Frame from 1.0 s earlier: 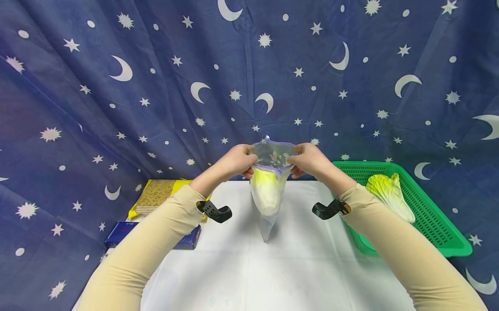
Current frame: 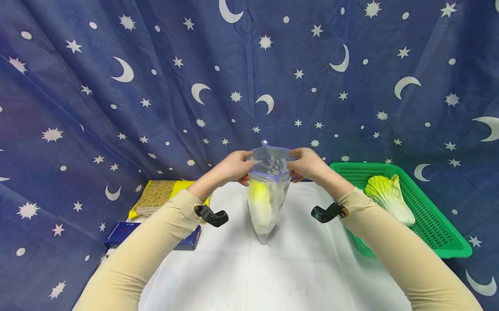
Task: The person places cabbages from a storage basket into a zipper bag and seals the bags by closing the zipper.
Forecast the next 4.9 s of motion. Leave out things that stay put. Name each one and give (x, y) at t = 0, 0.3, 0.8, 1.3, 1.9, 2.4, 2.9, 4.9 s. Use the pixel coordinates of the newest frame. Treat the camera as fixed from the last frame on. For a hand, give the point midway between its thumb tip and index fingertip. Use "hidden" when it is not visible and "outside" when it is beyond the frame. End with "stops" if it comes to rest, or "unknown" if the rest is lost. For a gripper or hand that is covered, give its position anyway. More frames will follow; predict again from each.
clear zipper bag with purple seal: (267, 190) (266, 190) (253, 188) (244, 197) (251, 201) (256, 202) stops
small napa cabbage: (260, 206) (260, 207) (242, 206) (228, 208) (231, 212) (229, 217) stops
left hand: (252, 158) (248, 157) (242, 151) (243, 159) (256, 169) (259, 173) (261, 176) (261, 180)
right hand: (287, 159) (286, 160) (278, 165) (272, 176) (284, 185) (298, 182) (340, 177) unknown

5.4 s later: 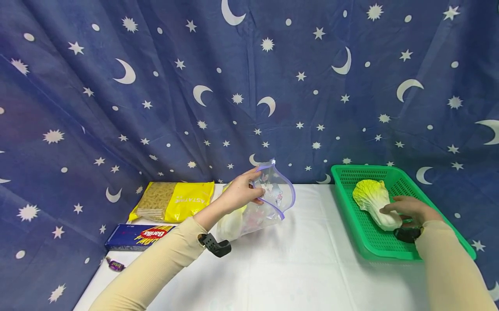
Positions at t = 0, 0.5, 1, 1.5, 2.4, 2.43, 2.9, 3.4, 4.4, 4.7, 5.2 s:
napa cabbage with a wide leaf: (377, 204) (374, 206) (373, 206) (374, 202) (380, 182) (378, 182) (362, 177) (343, 175) (307, 180) (299, 184) (292, 197)
right hand: (387, 203) (382, 206) (379, 205) (382, 202) (387, 187) (386, 186) (369, 180) (351, 180) (317, 184) (308, 188) (302, 195)

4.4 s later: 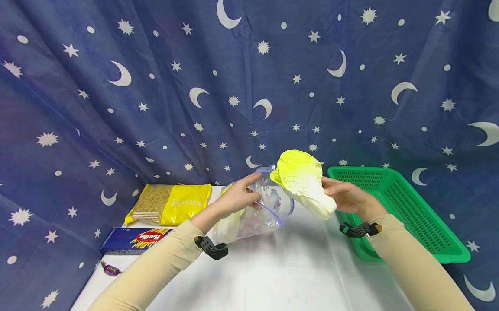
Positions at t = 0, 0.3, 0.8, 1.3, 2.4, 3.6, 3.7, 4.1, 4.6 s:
small napa cabbage: (227, 224) (227, 224) (227, 224) (227, 224) (227, 224) (227, 224) (227, 224) (243, 208) (243, 209)
napa cabbage with a wide leaf: (302, 182) (294, 186) (288, 198) (291, 205) (282, 201) (281, 200) stops
left hand: (260, 185) (261, 186) (258, 186) (263, 187) (266, 192) (268, 196) (268, 196) (269, 196) (269, 192)
right hand: (313, 186) (304, 190) (298, 197) (296, 205) (281, 197) (283, 197) (283, 198) (283, 198) (282, 202)

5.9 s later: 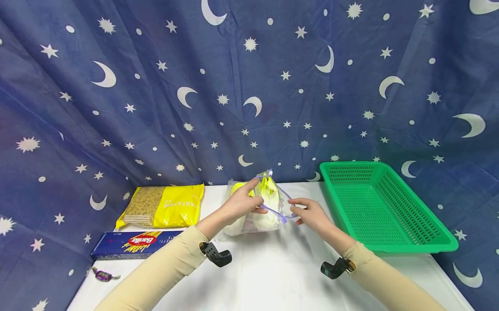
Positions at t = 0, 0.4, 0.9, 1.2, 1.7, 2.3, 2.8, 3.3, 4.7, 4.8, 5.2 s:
clear zipper bag with purple seal: (257, 208) (256, 207) (249, 201) (247, 201) (250, 197) (252, 194) (259, 191) (260, 194) stops
small napa cabbage: (236, 209) (235, 209) (232, 213) (232, 213) (236, 213) (241, 215) (261, 218) (264, 222) stops
napa cabbage with a wide leaf: (267, 203) (265, 202) (258, 195) (256, 192) (255, 187) (253, 192) (258, 192) (259, 197) stops
left hand: (260, 190) (257, 187) (248, 178) (243, 177) (241, 171) (240, 165) (240, 163) (243, 167) (240, 159) (239, 158) (229, 159)
right hand: (289, 205) (285, 203) (279, 191) (276, 185) (276, 177) (276, 170) (274, 159) (272, 163) (266, 183) stops

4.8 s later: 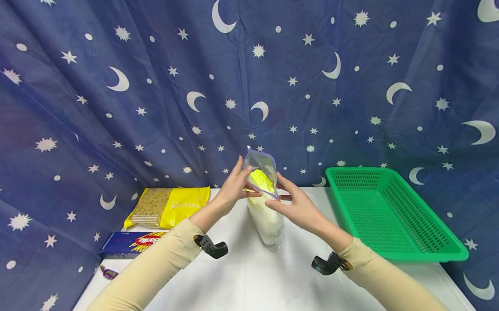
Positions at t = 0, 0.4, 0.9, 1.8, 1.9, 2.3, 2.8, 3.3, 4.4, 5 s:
napa cabbage with a wide leaf: (265, 201) (266, 202) (265, 202) (275, 201) (275, 200) (276, 199) (278, 200) (278, 204) stops
left hand: (245, 161) (236, 161) (230, 158) (231, 170) (230, 171) (230, 172) (229, 173) (232, 176) stops
right hand: (270, 186) (270, 187) (274, 192) (302, 173) (304, 172) (307, 168) (306, 164) (308, 164) (239, 173) (233, 175)

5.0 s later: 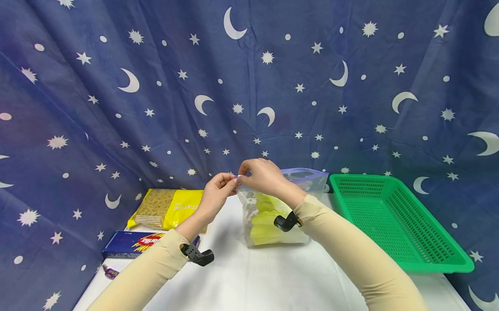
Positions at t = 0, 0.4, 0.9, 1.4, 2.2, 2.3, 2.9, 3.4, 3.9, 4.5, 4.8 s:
right hand: (239, 178) (240, 180) (246, 181) (246, 181) (252, 181) (251, 181) (257, 180) (263, 179) (271, 179) (281, 178) (285, 178)

